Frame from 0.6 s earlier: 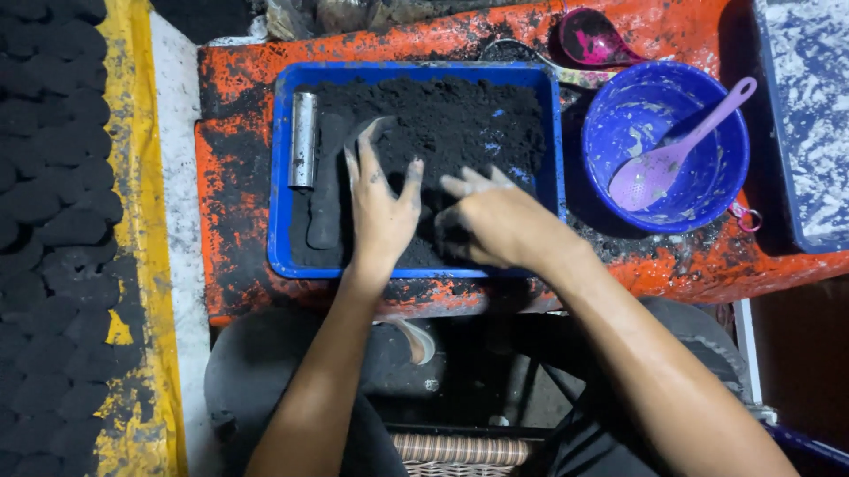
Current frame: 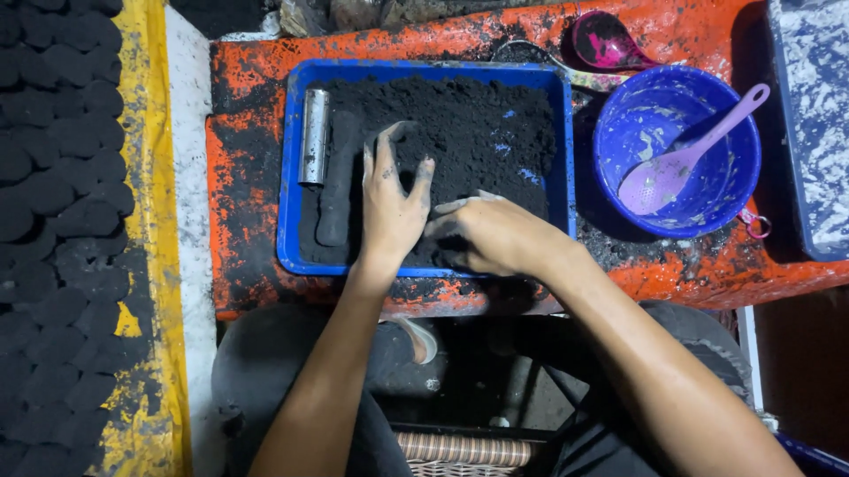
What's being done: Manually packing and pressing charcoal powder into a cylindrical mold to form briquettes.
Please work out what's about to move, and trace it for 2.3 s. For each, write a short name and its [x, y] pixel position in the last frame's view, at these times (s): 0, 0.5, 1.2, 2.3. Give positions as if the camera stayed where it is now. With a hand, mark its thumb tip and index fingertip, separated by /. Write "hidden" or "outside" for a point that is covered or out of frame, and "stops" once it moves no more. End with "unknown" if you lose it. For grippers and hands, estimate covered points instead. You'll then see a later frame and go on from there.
left hand: [429, 158]/[403, 122] [430, 156]/[407, 126] [430, 156]/[415, 126] [469, 241]/[461, 155]
right hand: [450, 258]/[457, 247] [446, 259]/[459, 249] [449, 263]/[454, 259] [506, 248]/[474, 176]

